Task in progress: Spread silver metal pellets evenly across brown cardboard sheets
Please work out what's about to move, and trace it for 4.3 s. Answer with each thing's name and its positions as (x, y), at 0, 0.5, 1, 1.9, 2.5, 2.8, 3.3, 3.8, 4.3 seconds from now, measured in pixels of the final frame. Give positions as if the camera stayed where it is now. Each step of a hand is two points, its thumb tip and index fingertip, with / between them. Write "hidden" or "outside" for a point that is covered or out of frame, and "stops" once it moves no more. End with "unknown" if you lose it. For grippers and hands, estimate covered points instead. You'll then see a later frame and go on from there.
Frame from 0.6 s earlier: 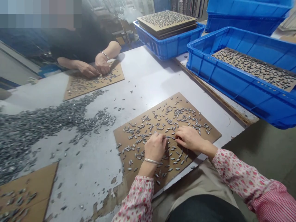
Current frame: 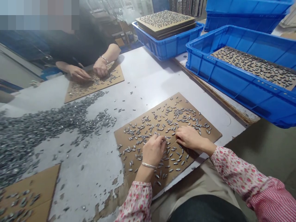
silver metal pellets: (168, 132) (168, 129) (172, 129) (174, 127) (177, 125) (179, 128) (182, 126) (186, 126) (188, 129)
left hand: (164, 140)/(164, 141) (166, 138)/(166, 139) (173, 139)/(172, 141) (175, 138)/(175, 138) (178, 131)/(177, 133) (183, 142)/(182, 145) (183, 133)/(181, 134) (184, 135)/(182, 137) (191, 142)/(189, 145)
right hand: (177, 139)/(179, 140) (174, 135)/(177, 135) (181, 135)/(182, 135) (183, 133)/(184, 133) (183, 133)/(185, 134) (188, 132)/(188, 134) (191, 133)/(192, 134) (195, 135)/(195, 136) (198, 142)/(200, 143)

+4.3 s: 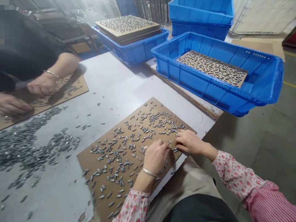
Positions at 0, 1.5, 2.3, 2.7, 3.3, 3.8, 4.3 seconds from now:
silver metal pellets: (166, 134) (171, 134) (170, 129) (170, 129) (170, 127) (172, 128) (177, 127)
left hand: (169, 148)/(168, 150) (172, 149)/(171, 151) (168, 135)/(167, 137) (172, 139)/(171, 142) (168, 131)/(167, 133) (170, 136)/(168, 138) (175, 134)/(175, 135)
right hand: (176, 146)/(178, 146) (180, 138)/(180, 137) (176, 133)/(178, 132) (177, 135)/(178, 135) (175, 132)/(175, 131) (180, 129)/(180, 130) (185, 133)/(184, 132)

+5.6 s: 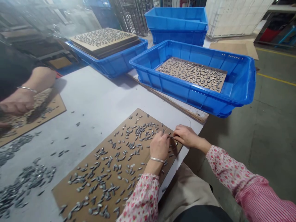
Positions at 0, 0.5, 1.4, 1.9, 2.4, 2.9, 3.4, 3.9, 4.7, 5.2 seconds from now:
silver metal pellets: (166, 133) (167, 134) (163, 135) (160, 135) (161, 135) (160, 134) (159, 132) stops
left hand: (169, 137)/(169, 139) (169, 141)/(168, 142) (161, 138)/(160, 139) (160, 141)/(160, 141) (162, 140)/(162, 141) (159, 137)/(159, 137) (161, 138)/(161, 138) (161, 137)/(160, 137) (159, 131)/(159, 133) (157, 130)/(158, 131)
right hand: (173, 138)/(174, 138) (176, 137)/(177, 139) (173, 134)/(174, 134) (166, 138)/(166, 138) (170, 136)/(171, 136) (165, 134)/(165, 135) (165, 131)/(165, 132) (165, 125)/(162, 125) (167, 132)/(167, 132) (168, 134)/(168, 134)

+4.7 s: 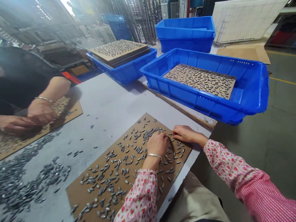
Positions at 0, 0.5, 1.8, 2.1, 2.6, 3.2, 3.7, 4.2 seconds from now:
silver metal pellets: (166, 134) (166, 135) (165, 141) (165, 141) (160, 142) (159, 145) (161, 150) (163, 154)
left hand: (166, 137)/(166, 138) (165, 135)/(165, 136) (167, 150)/(166, 153) (166, 151)/(165, 153) (159, 151)/(160, 151) (161, 154)/(160, 156) (163, 162)/(164, 163) (164, 164)/(164, 164)
right hand: (174, 137)/(174, 137) (175, 140)/(175, 139) (173, 147)/(174, 148) (171, 144)/(171, 145) (166, 146)/(167, 146) (168, 155)/(170, 155) (169, 157)/(172, 155) (172, 162)/(176, 162)

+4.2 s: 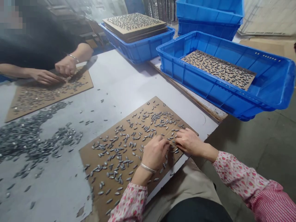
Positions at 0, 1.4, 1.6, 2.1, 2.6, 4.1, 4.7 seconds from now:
silver metal pellets: (168, 136) (162, 128) (160, 128) (155, 129) (153, 130) (153, 128) (147, 129)
left hand: (167, 145)/(168, 145) (162, 139)/(162, 140) (162, 141)/(163, 142) (149, 140)/(150, 140) (151, 138)/(151, 138) (150, 136)/(150, 138) (147, 136)/(148, 139)
right hand: (176, 144)/(179, 145) (170, 131)/(170, 131) (167, 128)/(168, 128) (165, 133)/(165, 133) (158, 135)/(161, 135) (159, 132)/(160, 133) (153, 131)/(155, 130)

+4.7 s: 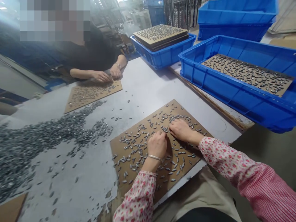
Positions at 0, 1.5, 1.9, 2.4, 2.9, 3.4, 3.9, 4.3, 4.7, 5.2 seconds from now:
silver metal pellets: (166, 129) (173, 126) (175, 125) (174, 122) (175, 122) (177, 122) (177, 120) (178, 121) (179, 118) (181, 118)
left hand: (165, 136)/(165, 138) (166, 135)/(165, 137) (173, 134)/(173, 136) (172, 128)/(172, 130) (174, 130)/(173, 133) (176, 129)/(175, 130) (173, 126)/(172, 129) (176, 127)/(175, 128) (177, 123)/(177, 123) (176, 122)/(176, 123)
right hand: (171, 131)/(172, 131) (180, 128)/(179, 130) (184, 133)/(184, 135) (178, 129)/(179, 131) (181, 129)/(182, 129) (184, 126)/(184, 127) (185, 122)/(185, 123) (184, 125)/(185, 124) (184, 119)/(185, 120) (190, 117)/(189, 118)

